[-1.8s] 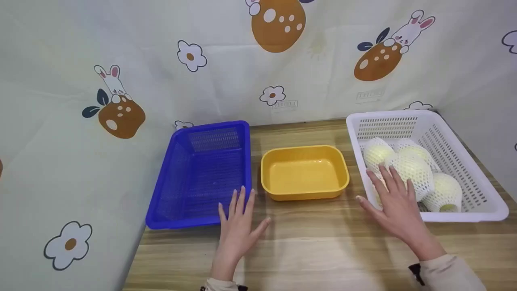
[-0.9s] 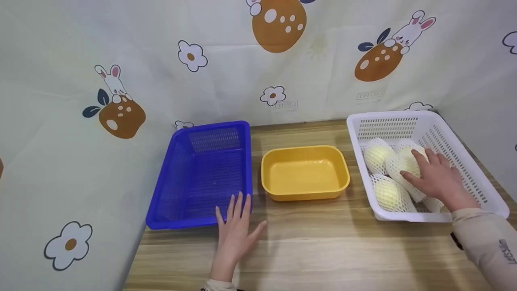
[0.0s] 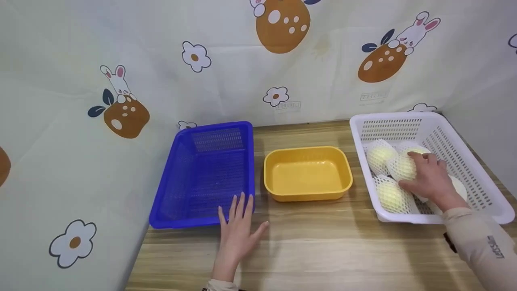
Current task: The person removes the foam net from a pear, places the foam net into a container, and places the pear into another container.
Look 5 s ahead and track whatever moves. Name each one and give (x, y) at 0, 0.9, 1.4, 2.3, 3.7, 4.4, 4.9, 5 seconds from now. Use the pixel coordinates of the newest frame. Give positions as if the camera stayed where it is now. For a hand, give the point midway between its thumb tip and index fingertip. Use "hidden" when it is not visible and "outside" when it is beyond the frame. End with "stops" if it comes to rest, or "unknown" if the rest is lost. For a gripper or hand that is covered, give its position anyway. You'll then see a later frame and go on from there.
yellow pear: (411, 172) (355, 203) (326, 242) (322, 243) stops
white foam net: (410, 173) (353, 203) (324, 242) (321, 243) (322, 246) stops
right hand: (403, 170) (351, 210) (321, 249) (319, 249) (323, 251) (323, 249) stops

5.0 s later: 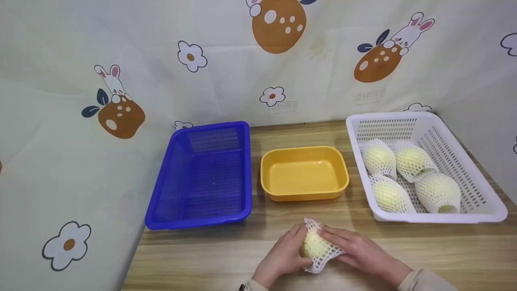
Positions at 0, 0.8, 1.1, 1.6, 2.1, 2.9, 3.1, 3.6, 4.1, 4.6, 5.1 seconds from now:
yellow pear: (317, 243) (316, 244) (317, 244) (314, 244) (306, 241) (286, 229) (265, 207) (228, 178) (226, 184) (228, 188) (228, 192)
white foam net: (321, 246) (321, 247) (321, 246) (323, 247) (322, 244) (324, 233) (323, 233) (323, 230) (317, 213) (307, 167) (308, 171)
left hand: (308, 246) (310, 245) (310, 245) (309, 245) (305, 244) (281, 230) (261, 209) (225, 180) (223, 187) (225, 191) (225, 195)
right hand: (321, 247) (318, 248) (320, 248) (324, 248) (327, 244) (334, 238) (334, 238) (333, 236) (327, 221) (305, 186) (300, 184)

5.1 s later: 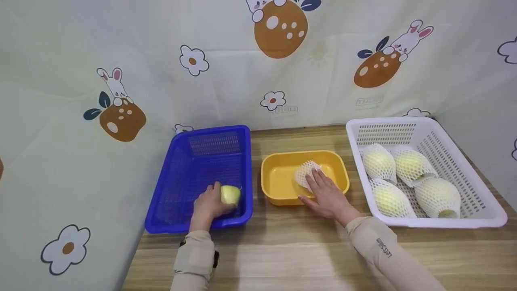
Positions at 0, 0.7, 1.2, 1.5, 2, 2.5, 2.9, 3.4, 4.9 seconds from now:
yellow pear: (229, 196) (231, 199) (232, 201) (231, 201) (229, 207) (225, 208) stops
yellow pear: (390, 200) (390, 200) (390, 200) (390, 200) (390, 200) (390, 200) (390, 200) (387, 197) (343, 210)
white foam net: (393, 200) (393, 200) (393, 200) (393, 200) (393, 200) (393, 200) (393, 200) (386, 196) (340, 208)
left hand: (225, 199) (227, 202) (227, 203) (228, 203) (228, 197) (239, 189) (247, 202) (248, 203) unknown
right hand: (301, 188) (303, 183) (303, 187) (304, 188) (317, 177) (365, 179) (380, 192) (377, 196) (338, 212)

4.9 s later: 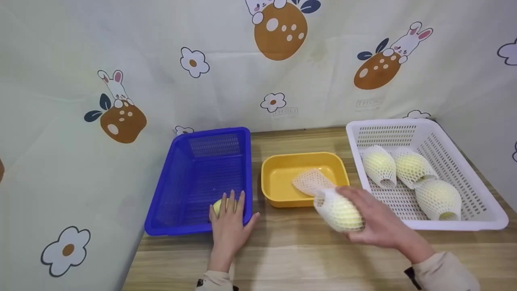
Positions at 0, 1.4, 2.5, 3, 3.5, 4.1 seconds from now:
yellow pear: (343, 212) (320, 244) stops
white foam net: (340, 210) (318, 244) (319, 244) stops
right hand: (338, 214) (319, 245) (326, 249) stops

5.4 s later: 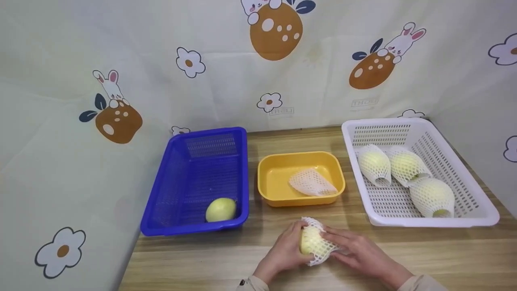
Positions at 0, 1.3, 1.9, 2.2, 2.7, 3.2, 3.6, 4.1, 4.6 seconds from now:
yellow pear: (312, 241) (282, 226) (224, 199) (203, 199) (199, 203) (196, 206) (196, 210) stops
white foam net: (320, 242) (316, 222) (314, 187) (318, 178) (314, 164) (308, 163) (305, 167) (304, 177) (305, 181)
left hand: (309, 243) (280, 226) (221, 200) (200, 200) (196, 203) (193, 206) stops
right hand: (323, 248) (328, 223) (325, 191) (328, 183) (323, 170) (316, 168) (311, 170) (305, 181) (299, 191)

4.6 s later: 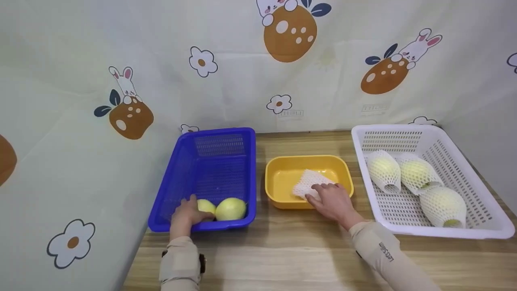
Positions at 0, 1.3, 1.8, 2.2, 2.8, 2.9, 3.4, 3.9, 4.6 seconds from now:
yellow pear: (203, 210) (202, 210) (199, 211) (190, 212) stops
pear in white foam net: (443, 207) (443, 207) (443, 207) (443, 207) (439, 201) (438, 202) (436, 199) (408, 183) (317, 249)
left hand: (199, 207) (197, 204) (201, 199) (237, 202) (253, 210) (253, 211) unknown
right hand: (307, 194) (327, 188) (404, 187) (424, 193) (427, 206) (426, 207) (426, 201) (405, 187) (317, 258)

